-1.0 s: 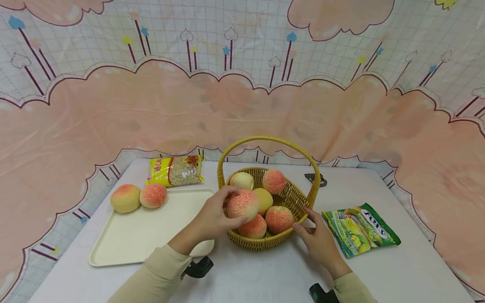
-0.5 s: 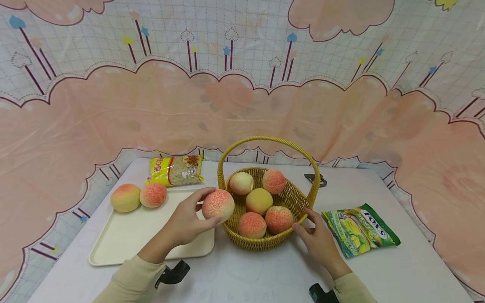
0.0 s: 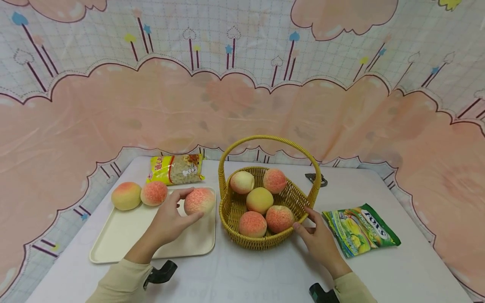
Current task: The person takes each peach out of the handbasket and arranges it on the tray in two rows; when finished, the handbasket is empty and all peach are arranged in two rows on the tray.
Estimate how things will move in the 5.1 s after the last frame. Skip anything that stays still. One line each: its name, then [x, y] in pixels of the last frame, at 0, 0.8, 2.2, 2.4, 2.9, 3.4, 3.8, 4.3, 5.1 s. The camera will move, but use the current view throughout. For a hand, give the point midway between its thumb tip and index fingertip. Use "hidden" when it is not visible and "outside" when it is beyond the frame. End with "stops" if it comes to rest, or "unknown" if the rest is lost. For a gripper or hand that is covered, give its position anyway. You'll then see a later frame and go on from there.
speckled pink and cream peach: [199, 203] [181, 193] stops
left hand: [193, 200] [175, 191] [171, 188] [170, 188] [170, 189] [171, 186] [172, 185] [173, 185] [188, 191]

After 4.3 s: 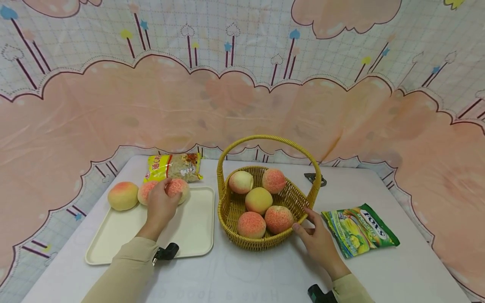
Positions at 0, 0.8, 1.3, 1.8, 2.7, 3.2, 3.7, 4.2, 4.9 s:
left hand: [171, 185] [186, 191] [219, 203] [242, 211] [251, 221] [251, 224] [251, 225] [252, 223] [249, 211]

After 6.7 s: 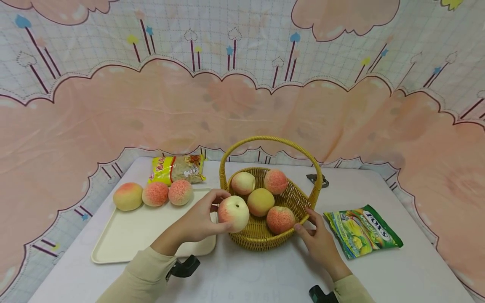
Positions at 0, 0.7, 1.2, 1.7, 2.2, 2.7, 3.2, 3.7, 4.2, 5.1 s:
pink peach with pale underside: [233, 214] [206, 205] [201, 201] [204, 197] stops
left hand: [226, 211] [199, 204] [196, 197] [199, 193] [200, 192] [202, 192] [201, 191] [199, 192] stops

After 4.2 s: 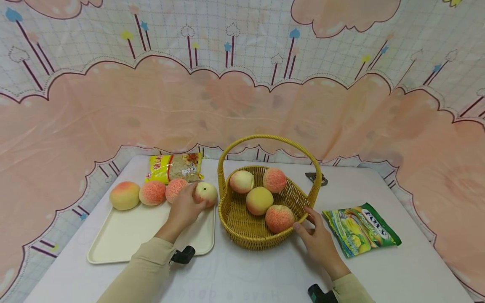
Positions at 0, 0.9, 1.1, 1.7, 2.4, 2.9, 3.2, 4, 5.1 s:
pink peach with pale underside: [205, 195] [204, 197] [203, 196] [202, 194] [198, 193] [194, 196] [182, 199] [152, 212] [114, 237]
left hand: [198, 191] [199, 194] [198, 193] [199, 190] [197, 188] [194, 190] [182, 193] [155, 206] [115, 226]

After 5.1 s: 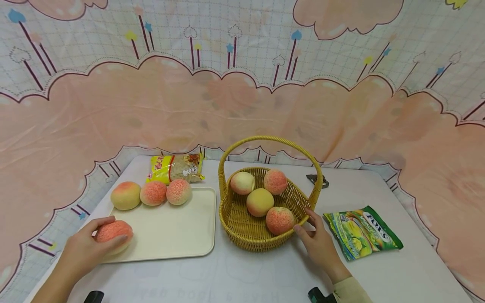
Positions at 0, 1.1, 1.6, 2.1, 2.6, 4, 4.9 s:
pink peach with pale underside: [114, 237] [98, 244] [101, 243] [104, 241] [102, 243] [98, 245] [98, 245]
left hand: [116, 226] [99, 232] [102, 232] [103, 232] [101, 234] [145, 218] [250, 208]

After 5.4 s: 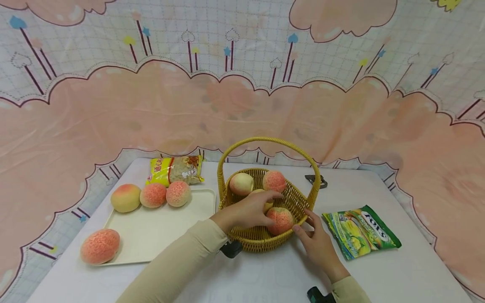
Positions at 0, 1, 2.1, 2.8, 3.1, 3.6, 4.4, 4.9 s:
red-pink and yellowish peach: [280, 221] [279, 223] [278, 224] [277, 219] [273, 221] [270, 220] [266, 223] [254, 215]
left hand: [274, 209] [277, 218] [274, 222] [271, 213] [267, 212] [263, 212] [267, 219] [254, 211]

